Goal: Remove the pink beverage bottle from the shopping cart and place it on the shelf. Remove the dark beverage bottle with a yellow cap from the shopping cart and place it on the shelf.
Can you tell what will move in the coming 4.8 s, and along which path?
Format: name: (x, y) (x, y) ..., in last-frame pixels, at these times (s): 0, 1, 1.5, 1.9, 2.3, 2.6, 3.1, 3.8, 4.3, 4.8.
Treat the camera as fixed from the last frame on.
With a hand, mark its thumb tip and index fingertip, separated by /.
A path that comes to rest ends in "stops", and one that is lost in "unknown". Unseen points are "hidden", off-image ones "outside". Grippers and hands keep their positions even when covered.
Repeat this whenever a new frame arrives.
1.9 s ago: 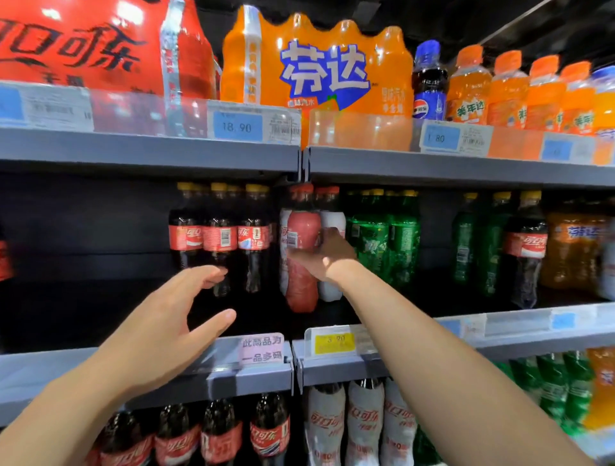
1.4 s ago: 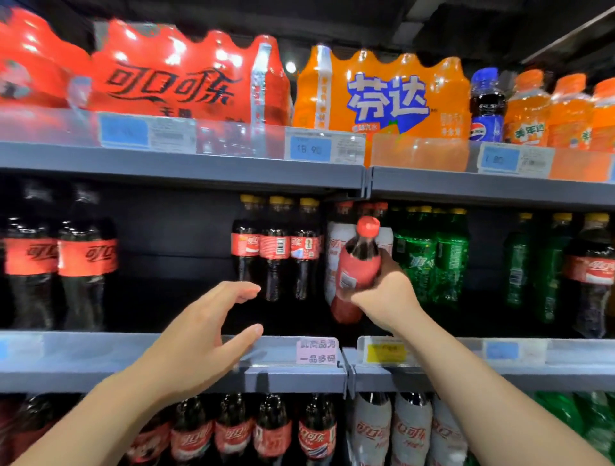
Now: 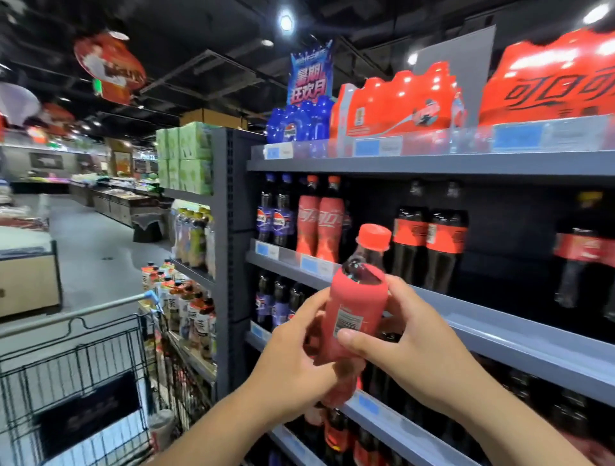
pink Coca-Cola bottle with red cap: (354, 313) (355, 231) stops
left hand: (359, 356)/(349, 292) (308, 257)/(306, 230) (314, 255)/(315, 229) (317, 245)/(319, 225) (328, 248)/(329, 231) (374, 264)/(378, 243) outside unknown
right hand: (339, 338)/(349, 283) (345, 233)/(362, 210) (337, 227)/(355, 234) (343, 241)/(367, 238) (369, 258)/(380, 242) (432, 282)/(444, 259) outside unknown

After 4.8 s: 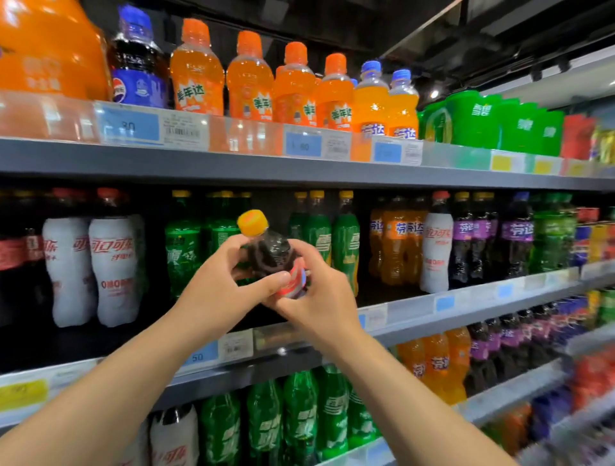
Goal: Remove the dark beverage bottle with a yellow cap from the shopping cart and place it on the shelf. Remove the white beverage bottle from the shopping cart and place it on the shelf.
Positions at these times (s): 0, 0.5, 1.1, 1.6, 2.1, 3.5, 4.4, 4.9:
dark cola bottle with yellow cap: (279, 264) (118, 282) outside outside outside hidden hidden outside
white Coca-Cola bottle with red cap: (436, 245) (436, 245) (436, 245) (436, 245) (436, 245) (436, 245) (435, 251) (278, 267)
left hand: (291, 279)/(274, 241) (140, 279)/(122, 251) outside outside outside (395, 298)/(394, 269) (383, 284)/(381, 257) (204, 313)/(208, 292)
right hand: (266, 293)/(285, 245) (134, 323)/(178, 245) outside outside outside (445, 284)/(456, 258) (417, 276)/(435, 234) (248, 309)/(262, 251)

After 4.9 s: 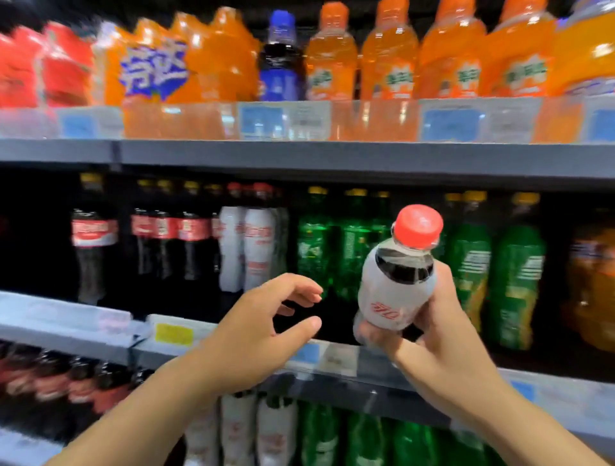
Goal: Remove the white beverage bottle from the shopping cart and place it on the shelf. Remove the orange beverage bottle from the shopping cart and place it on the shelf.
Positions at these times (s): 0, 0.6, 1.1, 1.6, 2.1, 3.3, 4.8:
white Coca-Cola bottle with red cap: (395, 283) (211, 248) (196, 247) (202, 245) (126, 249) hidden hidden
left hand: (307, 314)/(314, 293) (121, 293)/(131, 276) (211, 250)/(206, 223) (211, 248)/(213, 222) (93, 303)/(119, 273) unknown
right hand: (351, 324)/(378, 259) (195, 259)/(239, 236) (198, 273)/(220, 255) (214, 262)/(228, 234) (149, 310)/(160, 275) unknown

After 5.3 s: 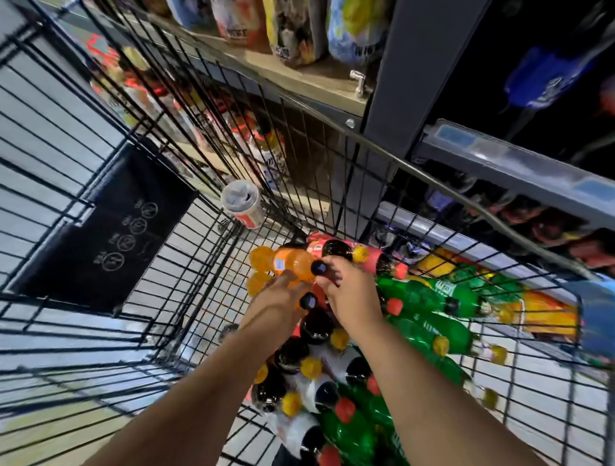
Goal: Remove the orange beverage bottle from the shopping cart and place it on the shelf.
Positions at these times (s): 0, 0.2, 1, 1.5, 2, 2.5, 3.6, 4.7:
orange Fanta bottle with black cap: (277, 290) (279, 290) (337, 341) (369, 367) (414, 426) hidden hidden hidden
orange Fanta bottle with black cap: (287, 261) (289, 263) (375, 319) (404, 341) outside hidden hidden hidden
left hand: (302, 299)/(312, 274) (305, 301)/(314, 276) (361, 356)/(362, 327) (390, 377)/(391, 353) (423, 406)/(418, 372) unknown
right hand: (320, 277)/(322, 255) (312, 272)/(314, 252) (397, 322)/(400, 305) (431, 336)/(432, 319) (602, 393)/outside unknown

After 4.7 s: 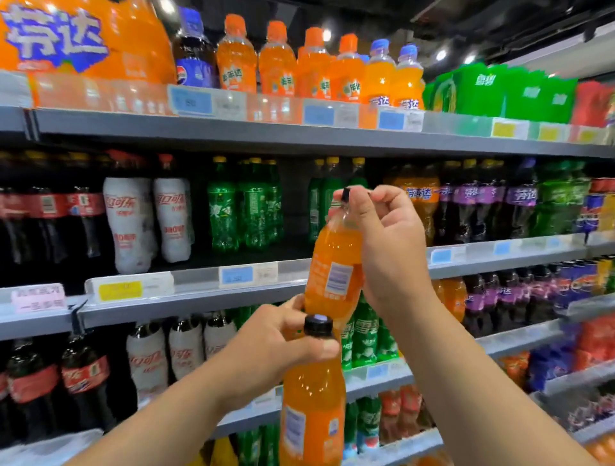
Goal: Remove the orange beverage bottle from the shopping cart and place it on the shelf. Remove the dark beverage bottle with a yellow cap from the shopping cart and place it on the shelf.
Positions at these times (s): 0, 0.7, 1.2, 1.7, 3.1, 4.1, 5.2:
orange Fanta bottle with black cap: (313, 421) (388, 290) (428, 199) (450, 207) (421, 210) (413, 210) hidden
orange Fanta bottle with black cap: (336, 274) (422, 233) (492, 194) (464, 205) (440, 209) (436, 209) hidden
left hand: (344, 348)/(340, 350) (409, 265)/(391, 244) (442, 158)/(439, 149) (461, 172)/(458, 166) (437, 206)/(411, 194) (419, 230)/(406, 213) (281, 370)/(236, 329)
right hand: (360, 188)/(364, 192) (409, 248)/(416, 217) (471, 205)/(491, 184) (453, 210)/(465, 195) (432, 225)/(449, 209) (428, 231)/(441, 225) (351, 325)/(322, 291)

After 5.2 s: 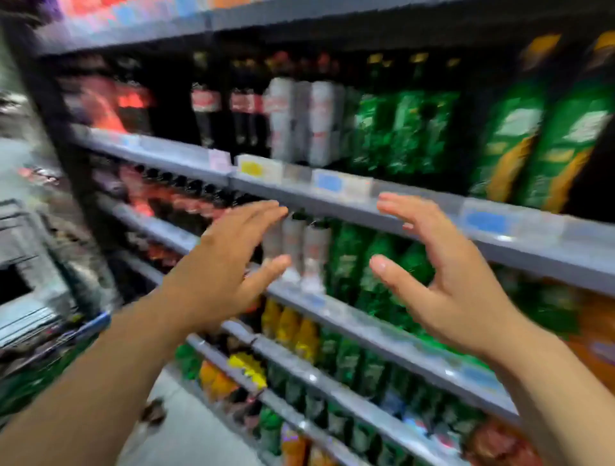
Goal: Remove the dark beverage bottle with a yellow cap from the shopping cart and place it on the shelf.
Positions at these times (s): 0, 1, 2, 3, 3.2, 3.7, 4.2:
left hand: (272, 258)/(267, 211) outside outside outside outside outside outside
right hand: (359, 258)/(362, 212) outside outside/(11, 329) (8, 335)/(17, 330) (4, 322)/(12, 318) (5, 272)/(18, 269) outside

